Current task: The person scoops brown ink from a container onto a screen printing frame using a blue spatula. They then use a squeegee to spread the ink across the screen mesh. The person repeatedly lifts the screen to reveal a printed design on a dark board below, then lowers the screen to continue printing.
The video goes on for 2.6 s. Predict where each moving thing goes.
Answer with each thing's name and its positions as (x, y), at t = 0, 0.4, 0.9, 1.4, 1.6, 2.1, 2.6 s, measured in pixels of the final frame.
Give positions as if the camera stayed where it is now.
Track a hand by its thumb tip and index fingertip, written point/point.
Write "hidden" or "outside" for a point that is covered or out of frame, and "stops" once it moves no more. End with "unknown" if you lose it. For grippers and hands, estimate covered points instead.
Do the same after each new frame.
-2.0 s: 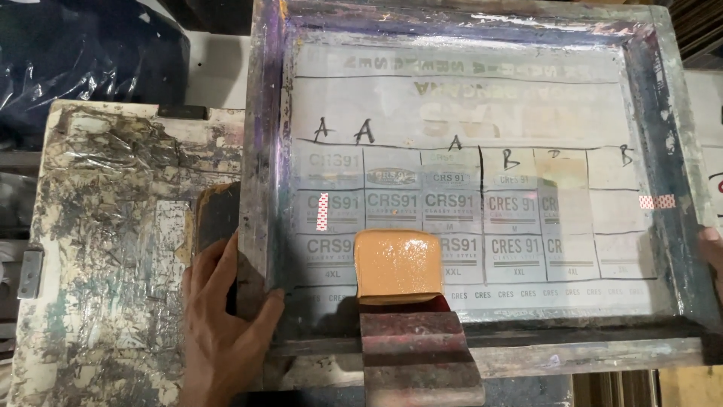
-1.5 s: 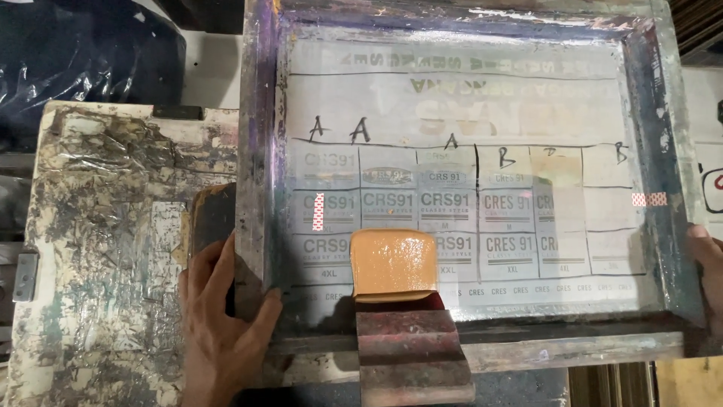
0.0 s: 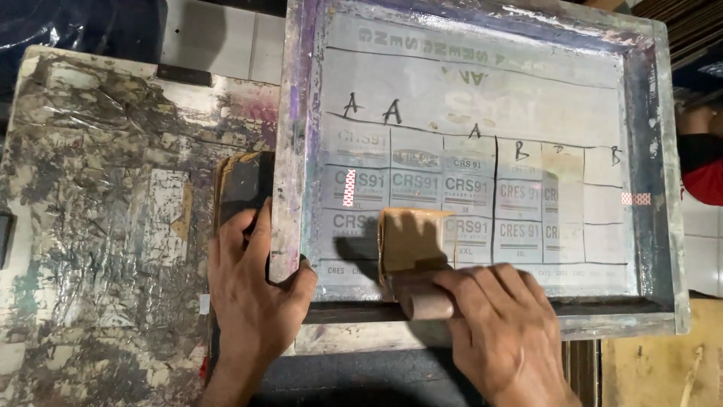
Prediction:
screen printing frame: (474, 170) (474, 169) (476, 171) (485, 166) (500, 158) (502, 158) (495, 158)
wooden squeegee: (427, 296) (419, 274) (420, 244) (424, 315) (424, 304) (433, 242) (426, 338)
right hand: (460, 299)/(443, 273) (455, 282)/(439, 255) (453, 264)/(441, 236) (453, 325)/(429, 304) (461, 318)/(440, 291) (464, 256)/(458, 233) (424, 364)/(430, 334)

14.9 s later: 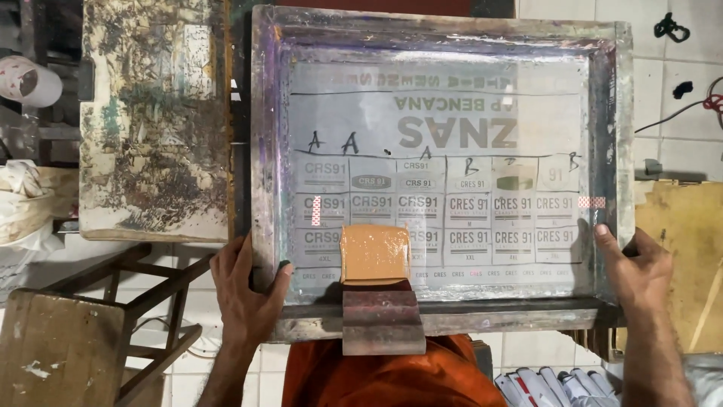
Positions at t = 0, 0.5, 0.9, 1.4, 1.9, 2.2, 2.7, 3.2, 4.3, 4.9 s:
screen printing frame: (441, 175) (442, 173) (442, 170) (442, 167) (442, 168) (442, 168) (440, 169) (424, 173) (415, 167) (417, 168)
wooden squeegee: (382, 319) (382, 319) (382, 319) (382, 319) (382, 319) (382, 319) (382, 319) (388, 286) (388, 239) (385, 255)
left hand: (288, 271)/(254, 233) (290, 268)/(255, 232) (289, 267)/(255, 229) (290, 266)/(254, 227) (289, 266)/(254, 226) (290, 267)/(254, 227) (289, 266)/(250, 226) (279, 255)/(244, 223) stops
right hand: (599, 229)/(614, 253) (601, 228)/(618, 257) (601, 228)/(608, 248) (601, 226)/(624, 259) (601, 227)/(629, 261) (600, 225)/(626, 260) (592, 229)/(641, 223) (392, 299)/(372, 278) (397, 250)/(381, 233) (399, 270)/(383, 248)

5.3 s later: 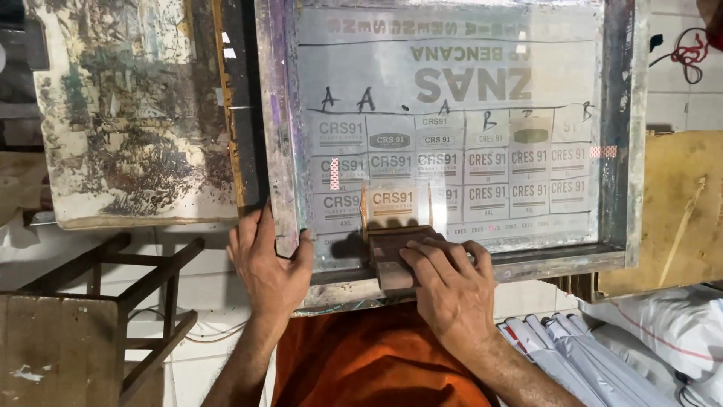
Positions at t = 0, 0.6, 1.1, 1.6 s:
screen printing frame: (450, 130) (456, 132) (450, 144) (446, 150)
wooden squeegee: (402, 258) (400, 263) (402, 270) (401, 298)
left hand: (306, 235)/(271, 202) (299, 237)/(264, 201) (304, 253)/(271, 219) (298, 258)/(263, 223)
right hand: (430, 270)/(406, 249) (420, 265)/(404, 243) (418, 287)/(404, 263) (585, 194)/(650, 180)

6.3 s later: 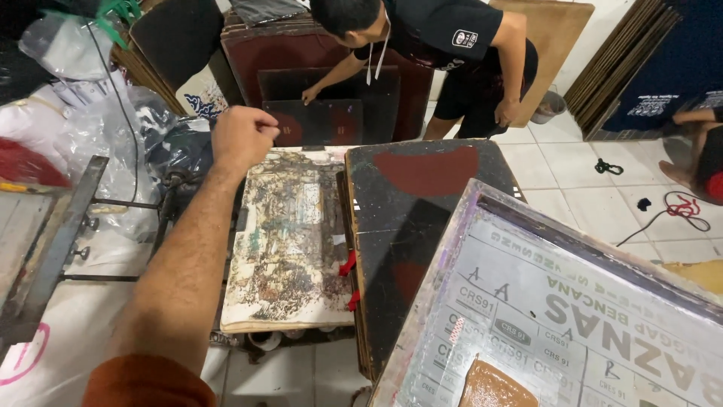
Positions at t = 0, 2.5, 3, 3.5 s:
screen printing frame: hidden (653, 330) (583, 247) (545, 203)
left hand: (271, 127)/(274, 117) (525, 349)/(494, 303) (649, 323)/(585, 266) (451, 239)/(429, 211)

